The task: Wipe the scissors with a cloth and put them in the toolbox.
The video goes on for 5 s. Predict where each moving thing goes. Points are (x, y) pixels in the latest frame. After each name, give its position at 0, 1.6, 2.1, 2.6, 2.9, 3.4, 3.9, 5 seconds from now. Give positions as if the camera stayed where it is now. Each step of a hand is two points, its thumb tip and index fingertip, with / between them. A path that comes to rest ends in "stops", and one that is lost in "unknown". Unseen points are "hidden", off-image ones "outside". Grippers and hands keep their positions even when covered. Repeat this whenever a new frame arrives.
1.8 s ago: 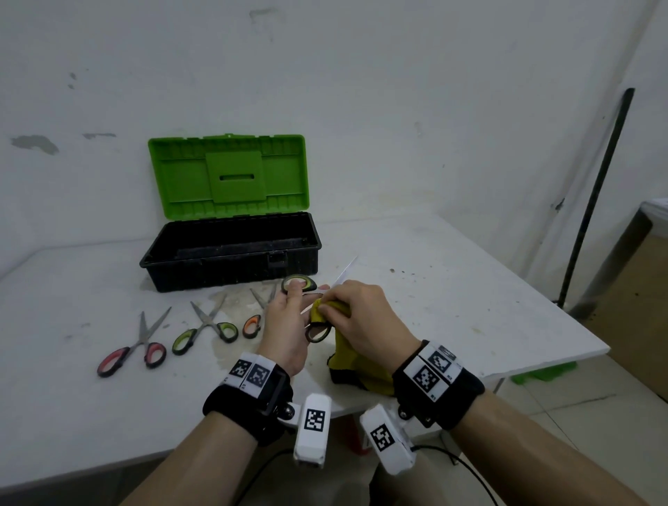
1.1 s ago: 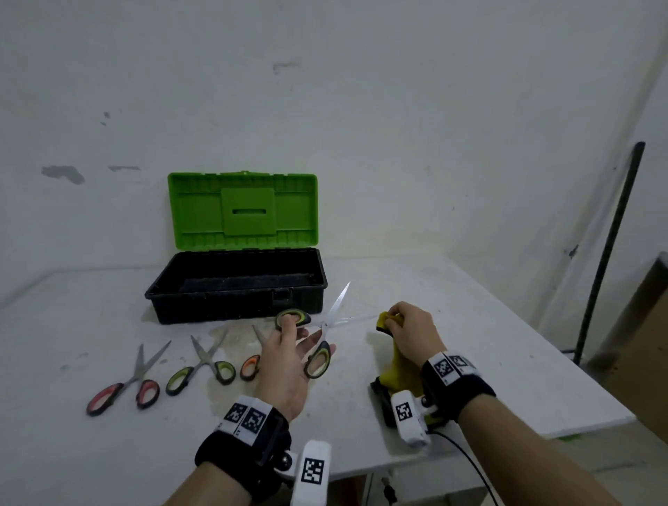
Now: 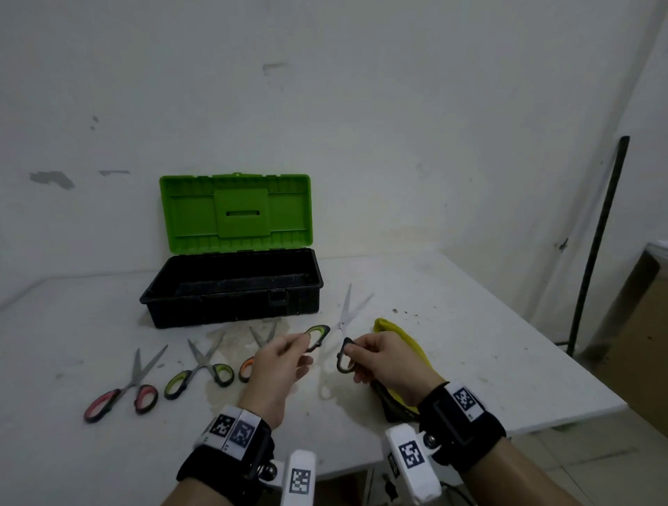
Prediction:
green and black handled scissors: (339, 331) (290, 255) hidden hidden hidden hidden hidden hidden
yellow and black cloth: (405, 349) (405, 349) (405, 349) (405, 349) (405, 349) (400, 390) (408, 394) (332, 394)
orange and black handled scissors: (258, 352) (258, 352) (258, 352) (258, 352) (258, 352) (258, 352) (271, 355) (295, 363)
left hand: (305, 335)/(310, 336) (168, 269)/(170, 271) (159, 281)/(156, 295) (157, 280)/(155, 293) (201, 301)/(186, 292) (263, 349)/(259, 359) (259, 362)/(251, 367) (290, 361)/(289, 369)
right hand: (347, 347)/(349, 362) (284, 261)/(304, 268) (283, 280)/(287, 279) (285, 283)/(289, 283) (303, 281)/(310, 287) (410, 342)/(399, 340) (389, 356)/(386, 358) (351, 317)/(348, 328)

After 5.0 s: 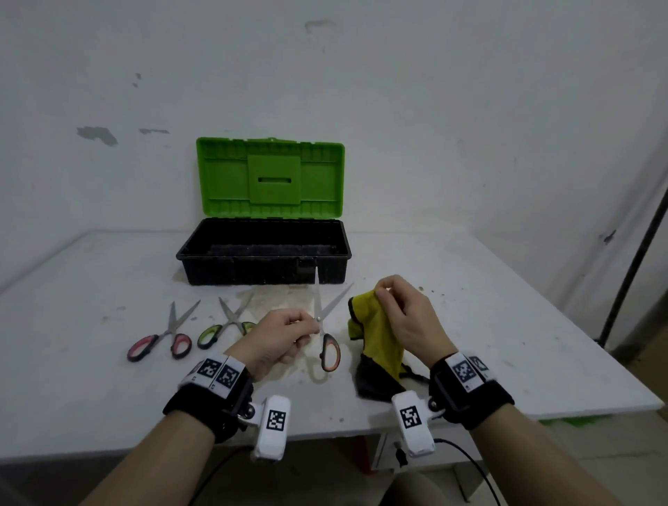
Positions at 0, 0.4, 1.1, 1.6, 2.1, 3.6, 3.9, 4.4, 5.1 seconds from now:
yellow and black cloth: (378, 346) (381, 362) (372, 374) (377, 389) (381, 386) (380, 383) (396, 358) (393, 369) (390, 384)
orange and black handled scissors: (323, 327) (329, 337) (342, 338) (345, 335) (347, 337) (349, 338) (346, 336) (349, 341) (352, 345)
left hand: (317, 325)/(316, 332) (323, 339)/(322, 340) (342, 336)/(344, 344) (345, 334)/(344, 344) (346, 336)/(343, 345) (347, 336)/(343, 346) (343, 335)/(340, 345) (346, 340)/(345, 350) (350, 343)/(346, 352)
right hand: (381, 288)/(377, 299) (380, 312)/(374, 319) (349, 320)/(351, 327) (355, 334)/(349, 323) (358, 325)/(352, 324) (354, 324)/(355, 325) (383, 294)/(383, 304) (374, 303)/(377, 315) (365, 319)/(369, 329)

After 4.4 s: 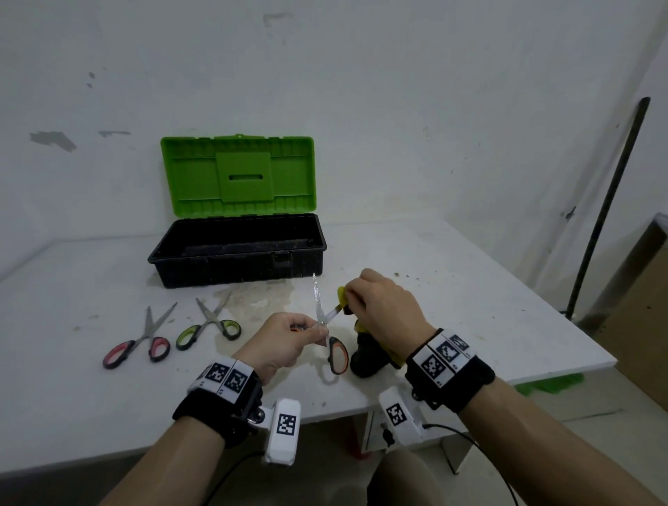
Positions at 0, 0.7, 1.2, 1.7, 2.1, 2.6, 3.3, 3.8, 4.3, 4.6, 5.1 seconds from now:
yellow and black cloth: (368, 349) (366, 364) (379, 345) (371, 359) (363, 359) (353, 363) (355, 361) (359, 364) (368, 360) (370, 340) (347, 364)
orange and black handled scissors: (327, 329) (330, 332) (327, 333) (329, 329) (312, 317) (304, 310) (308, 311) stops
left hand: (323, 328)/(323, 337) (327, 329)/(324, 339) (315, 336)/(317, 331) (321, 320)/(314, 312) (312, 299)/(318, 303) (311, 298)/(315, 302) (312, 300)/(319, 308) (314, 301)/(320, 313) (314, 301)/(319, 311) (307, 301)/(311, 311) (310, 303)/(318, 311)
right hand: (347, 289)/(351, 301) (340, 306)/(344, 315) (367, 285)/(364, 293) (345, 303)/(343, 310) (336, 305)/(334, 306) (320, 303)/(324, 309) (327, 297)/(328, 304) (328, 300)/(331, 306) (335, 297)/(333, 303) (360, 273)/(358, 285) (335, 285)/(338, 299)

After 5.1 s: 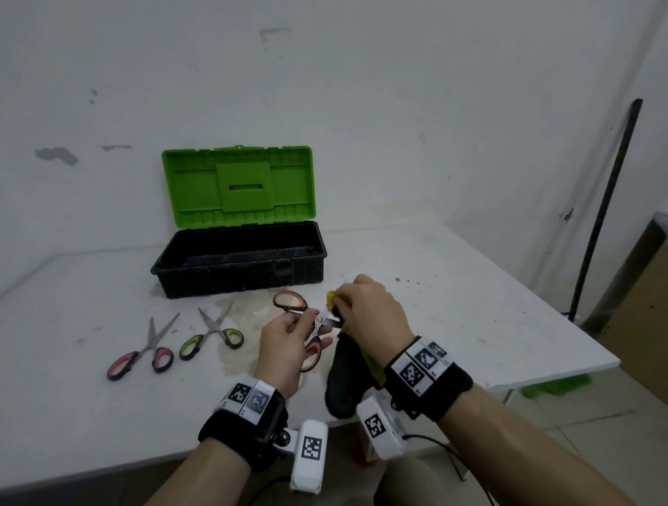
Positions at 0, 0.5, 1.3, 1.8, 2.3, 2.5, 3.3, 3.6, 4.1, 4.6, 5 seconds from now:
yellow and black cloth: (350, 370) (351, 383) (352, 385) (348, 386) (355, 383) (371, 370) (376, 374) (373, 378) (382, 338) (386, 338) (385, 347)
orange and black handled scissors: (312, 322) (317, 327) (320, 321) (320, 314) (328, 325) (326, 324) (330, 330) (331, 330) (329, 327) (316, 320) (320, 329)
left hand: (311, 310)/(319, 318) (305, 302)/(322, 313) (308, 301)/(333, 303) (306, 300)/(336, 306) (303, 304)/(327, 308) (301, 305)/(324, 310) (304, 310)/(327, 319) (307, 310)/(331, 316) (297, 306)/(319, 313) (313, 315)/(320, 315) (314, 325)/(306, 307)
right hand: (335, 292)/(339, 306) (326, 309)/(329, 318) (326, 307)/(330, 317) (322, 311)/(330, 323) (339, 302)/(347, 313) (339, 310)/(339, 315) (352, 313)/(350, 322) (342, 316)/(341, 319) (373, 275)/(370, 275) (385, 273)/(381, 283) (381, 287)/(373, 299)

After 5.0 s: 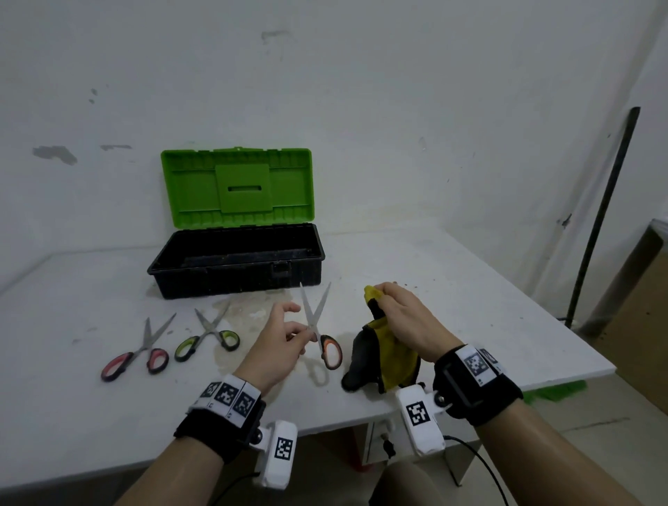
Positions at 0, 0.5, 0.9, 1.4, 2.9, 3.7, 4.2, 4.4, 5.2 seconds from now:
yellow and black cloth: (381, 352) (375, 371) (360, 378) (359, 386) (374, 359) (368, 373) (372, 372) (380, 351) (379, 369)
orange and black handled scissors: (316, 332) (322, 340) (326, 338) (330, 339) (327, 339) (333, 337) (336, 341) (331, 343) (335, 360)
left hand: (311, 328)/(303, 310) (321, 334)/(320, 328) (327, 337)/(319, 339) (326, 338)/(321, 342) (327, 342)/(318, 342) (331, 335)/(324, 332) (335, 342)/(325, 340) (332, 344)/(323, 342) (331, 361)/(328, 351)
right hand: (378, 291)/(370, 303) (353, 322)/(351, 323) (336, 326)/(335, 324) (332, 342)/(330, 334) (357, 302)/(352, 306) (343, 325)/(337, 319) (355, 314)/(349, 309) (364, 298)/(360, 297) (361, 305)/(356, 313)

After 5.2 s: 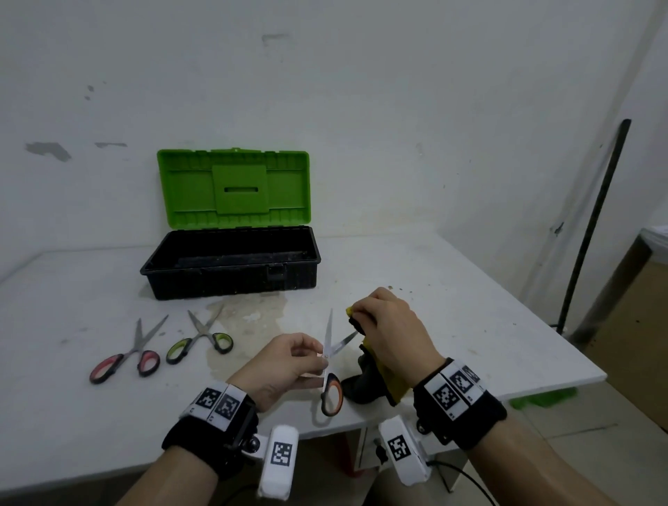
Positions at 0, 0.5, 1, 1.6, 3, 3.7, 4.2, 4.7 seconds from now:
yellow and black cloth: (374, 373) (370, 389) (367, 383) (360, 386) (353, 373) (349, 394) (355, 396) (349, 394)
orange and black handled scissors: (330, 364) (331, 361) (321, 340) (311, 334) (306, 337) (309, 336) (309, 333) (313, 338)
left hand: (325, 365)/(323, 355) (324, 362)/(328, 350) (320, 334)/(315, 327) (309, 319)/(308, 318) (301, 325)/(303, 328) (310, 323)/(313, 328) (315, 328)/(315, 331) (311, 323)/(316, 329)
right hand: (357, 309)/(351, 317) (348, 328)/(341, 333) (350, 315)/(345, 322) (339, 321)/(332, 321) (343, 311)/(339, 313) (333, 320)/(327, 325) (335, 317)/(332, 324) (337, 317)/(332, 323)

